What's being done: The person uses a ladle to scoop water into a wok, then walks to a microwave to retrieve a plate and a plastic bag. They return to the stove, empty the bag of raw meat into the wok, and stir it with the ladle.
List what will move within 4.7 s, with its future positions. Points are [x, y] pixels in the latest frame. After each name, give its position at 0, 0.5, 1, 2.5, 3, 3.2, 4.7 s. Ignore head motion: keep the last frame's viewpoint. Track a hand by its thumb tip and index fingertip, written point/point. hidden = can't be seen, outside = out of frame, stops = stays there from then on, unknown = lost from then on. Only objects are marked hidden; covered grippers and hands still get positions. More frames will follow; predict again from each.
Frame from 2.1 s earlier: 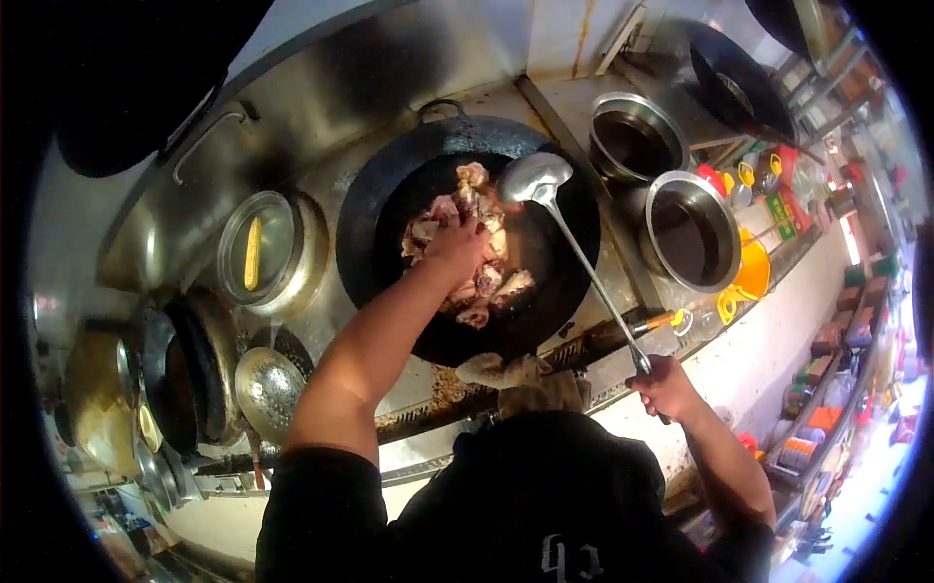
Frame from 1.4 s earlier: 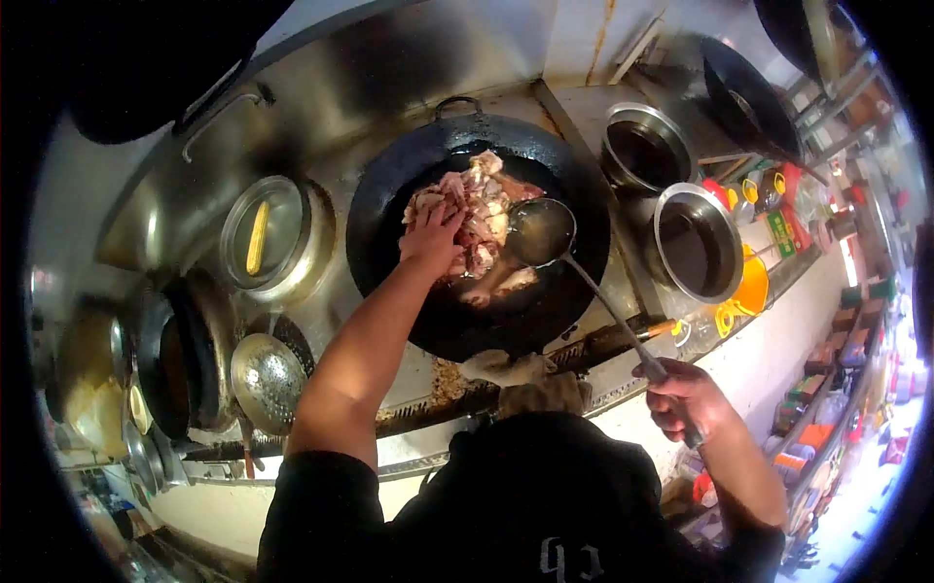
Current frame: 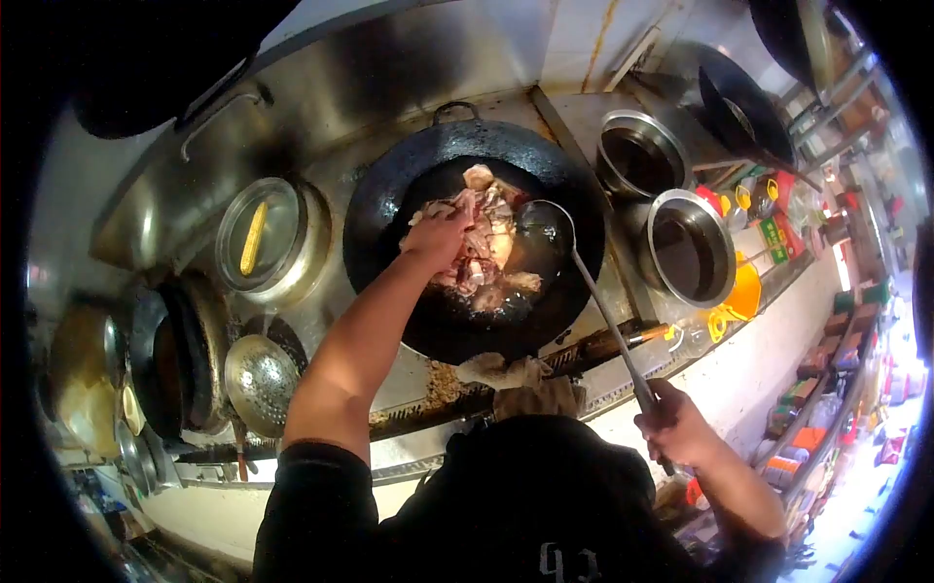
long-handled metal ladle: [597, 296] [591, 286] [571, 254] [598, 265] [560, 255] [546, 261] [540, 237]
left hand: [461, 230]/[464, 218] [457, 237]/[459, 224] [466, 213]/[465, 202] [453, 239]/[435, 205] [457, 247]/[429, 200] [458, 247]/[429, 202] [447, 242]/[424, 194]
right hand: [645, 419]/[648, 391] [652, 420]/[642, 384] [630, 410]/[631, 363] [654, 394]/[642, 364] [622, 397]/[615, 356] [618, 391]/[621, 343] [617, 379]/[614, 325]

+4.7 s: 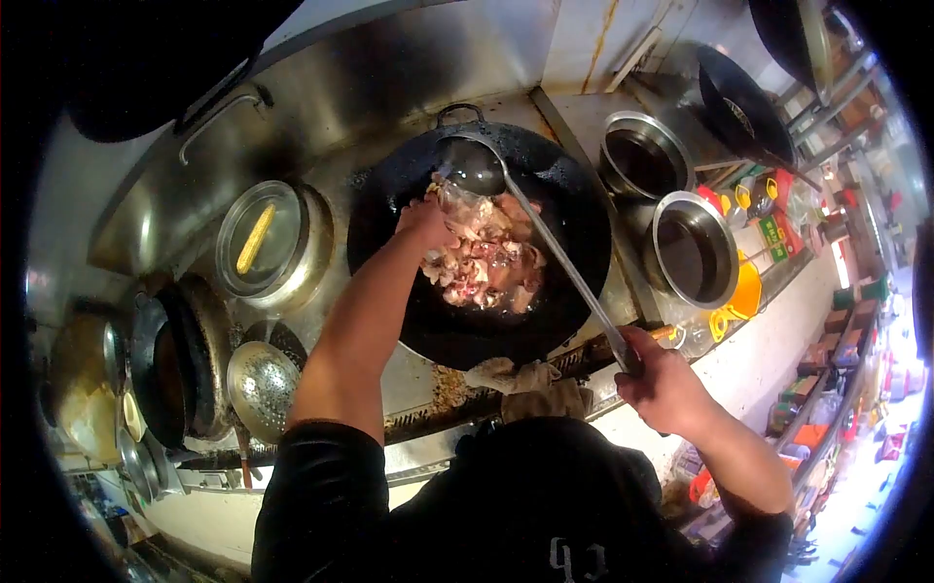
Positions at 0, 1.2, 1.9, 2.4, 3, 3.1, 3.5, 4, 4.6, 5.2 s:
long-handled metal ladle: [552, 243] [575, 269] [600, 299] [591, 278] [589, 311] [593, 312] [578, 298] [577, 310] [572, 284] [498, 213]
left hand: [452, 246]/[429, 197] [451, 243]/[427, 199] [453, 245]/[427, 198] [453, 247]/[439, 207] [452, 243]/[429, 202] [453, 244]/[432, 202] [454, 245]/[429, 201] [452, 247]/[435, 216] [446, 246]/[429, 238] [437, 247]/[432, 239]
right hand: [629, 384]/[625, 331] [635, 396]/[628, 349] [652, 408]/[649, 372] [663, 414]/[658, 364] [700, 415]/[682, 370] [706, 416]/[688, 373] [677, 404]/[660, 361] [683, 414]/[664, 370] [730, 352]/[688, 319] [579, 176]/[622, 145]

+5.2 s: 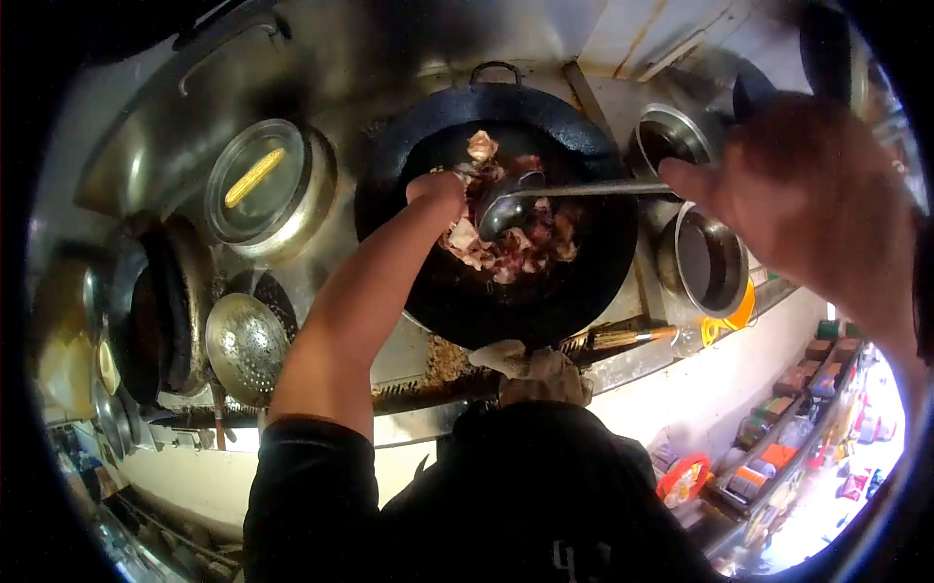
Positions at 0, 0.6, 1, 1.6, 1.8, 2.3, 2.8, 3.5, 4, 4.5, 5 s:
long-handled metal ladle: [584, 189] [513, 119] [575, 159] [612, 287] [609, 296] [603, 297] [598, 302] [594, 307] [584, 314] [565, 326] [576, 317]
pile of raw meat pieces: [504, 222] [509, 223] [509, 216] [509, 213] [511, 215] [513, 218] [512, 215] [508, 216] [519, 209] [535, 206] [528, 205]
left hand: [455, 210]/[449, 200] [454, 213]/[450, 202] [459, 206]/[446, 196] [506, 186]/[489, 163] [510, 189]/[490, 166] [512, 191]/[497, 177] [502, 191]/[491, 178] [511, 186]/[494, 165] [537, 197]/[531, 170] [533, 147]/[518, 146] [539, 165]/[509, 136]
right hand: [686, 172]/[736, 153] [626, 79]/[613, 59] [728, 137]/[697, 108] [713, 400]/[703, 355] [701, 409]/[690, 365] [702, 410]/[689, 364] [697, 411]/[683, 367] [685, 420]/[676, 376] [682, 414]/[666, 378] [677, 411]/[655, 377] [681, 412]/[665, 374]

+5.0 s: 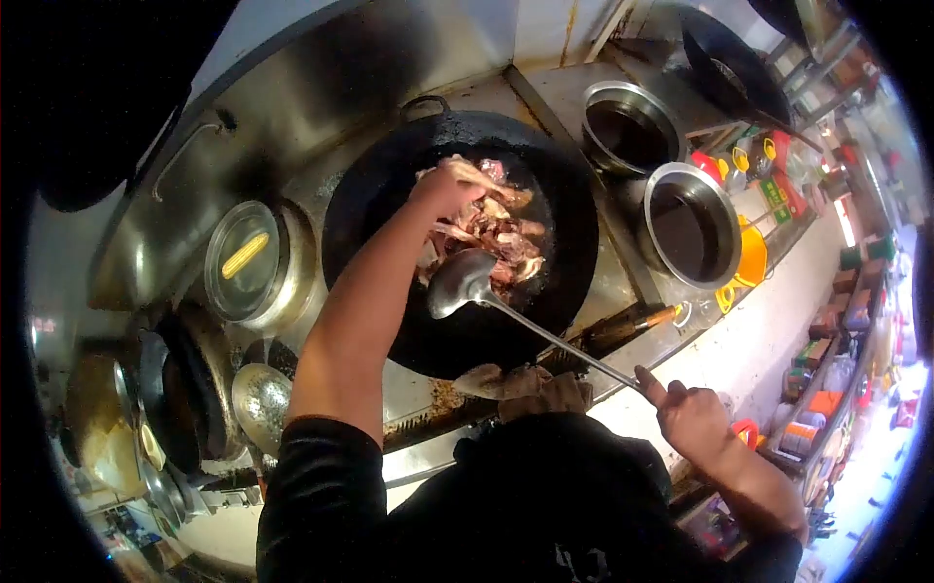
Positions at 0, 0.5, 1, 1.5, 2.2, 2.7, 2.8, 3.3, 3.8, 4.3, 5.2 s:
long-handled metal ladle: [540, 331] [594, 310] [600, 311] [604, 306] [579, 271] [581, 276] [584, 278] [582, 319] [567, 326] [532, 411] [559, 356]
pile of raw meat pieces: [483, 227] [469, 237] [459, 226] [449, 234] [450, 233] [450, 238] [450, 240] [444, 239] [424, 230] [388, 319] [420, 262]
left hand: [481, 187]/[450, 164] [453, 246]/[423, 231] [455, 245]/[449, 230] [440, 247]/[431, 238] [461, 269]/[448, 261] [467, 290]/[458, 282] [463, 284]/[454, 277] [427, 314]/[418, 285] [420, 349]/[402, 327] [391, 398]/[370, 381] [391, 417]/[371, 400]
right hand: [673, 405]/[645, 370] [701, 431]/[688, 390] [702, 428]/[692, 388] [690, 431]/[687, 394] [667, 386]/[669, 352] [662, 394]/[664, 356] [667, 398]/[668, 369] [702, 439]/[699, 403] [656, 425]/[645, 397] [644, 452]/[601, 465] [659, 463]/[653, 432]

